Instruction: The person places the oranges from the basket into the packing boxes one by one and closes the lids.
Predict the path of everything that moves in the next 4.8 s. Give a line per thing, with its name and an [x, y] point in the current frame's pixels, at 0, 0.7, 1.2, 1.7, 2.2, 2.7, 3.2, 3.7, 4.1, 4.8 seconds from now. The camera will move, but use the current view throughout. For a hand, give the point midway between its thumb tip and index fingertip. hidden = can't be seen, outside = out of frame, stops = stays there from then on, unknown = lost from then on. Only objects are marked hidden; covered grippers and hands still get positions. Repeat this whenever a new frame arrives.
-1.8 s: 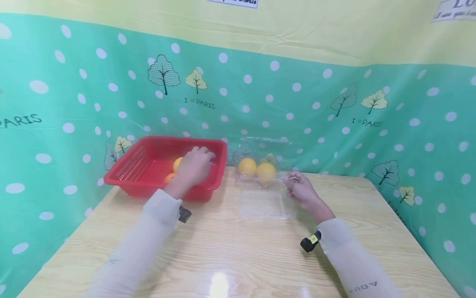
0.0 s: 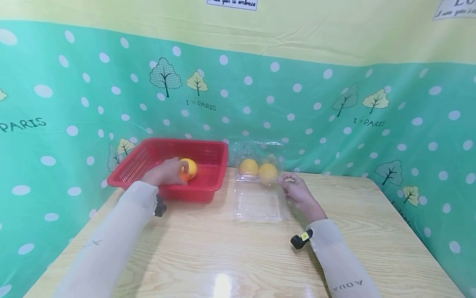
reddish orange: [182, 175] [189, 167] [204, 166] [218, 172] [235, 182] [249, 193] [253, 200] [253, 201] [249, 201] [249, 201]
left hand: [183, 181] [190, 168] [207, 169] [221, 176] [238, 187] [254, 196] [256, 204] [255, 204] [251, 198] [220, 172]

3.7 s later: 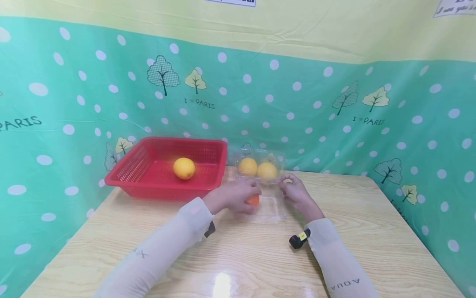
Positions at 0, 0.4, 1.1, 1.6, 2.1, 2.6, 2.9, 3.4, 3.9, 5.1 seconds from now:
yellow orange: [184, 168] [184, 168] [184, 168] [186, 167] [188, 167] [187, 165] [187, 167] [187, 167] [191, 160] [220, 163]
left hand: [254, 204] [250, 197] [219, 172] [201, 164] [191, 164] [190, 169] [189, 170] [189, 172] [192, 165] [224, 173]

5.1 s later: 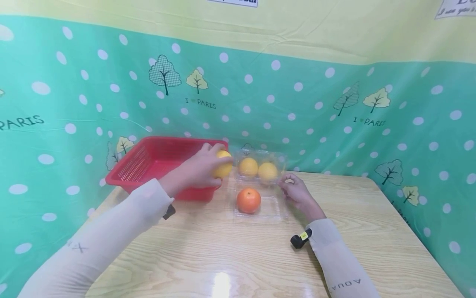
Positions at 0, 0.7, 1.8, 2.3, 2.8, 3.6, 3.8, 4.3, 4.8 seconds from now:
yellow orange: [222, 164] [253, 181] [275, 197] [276, 200] stops
left hand: [225, 173] [258, 191] [279, 205] [280, 206] [281, 206] [273, 184] [268, 176] [242, 152] [240, 150]

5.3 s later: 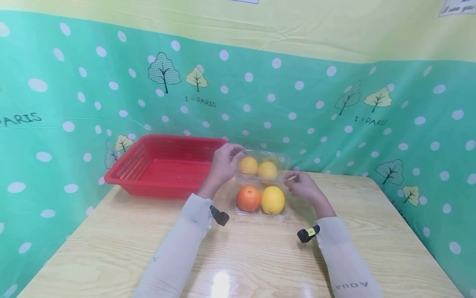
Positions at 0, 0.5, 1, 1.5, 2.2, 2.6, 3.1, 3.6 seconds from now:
clear plastic clamshell box: [262, 190] [262, 190] [262, 191] [262, 195] [261, 199] stops
left hand: [240, 151] [241, 155] [240, 165] [238, 185] [234, 211] [236, 212] [233, 207] [233, 207]
right hand: [283, 180] [289, 159] [289, 172] [290, 191] [289, 215] [287, 220] stops

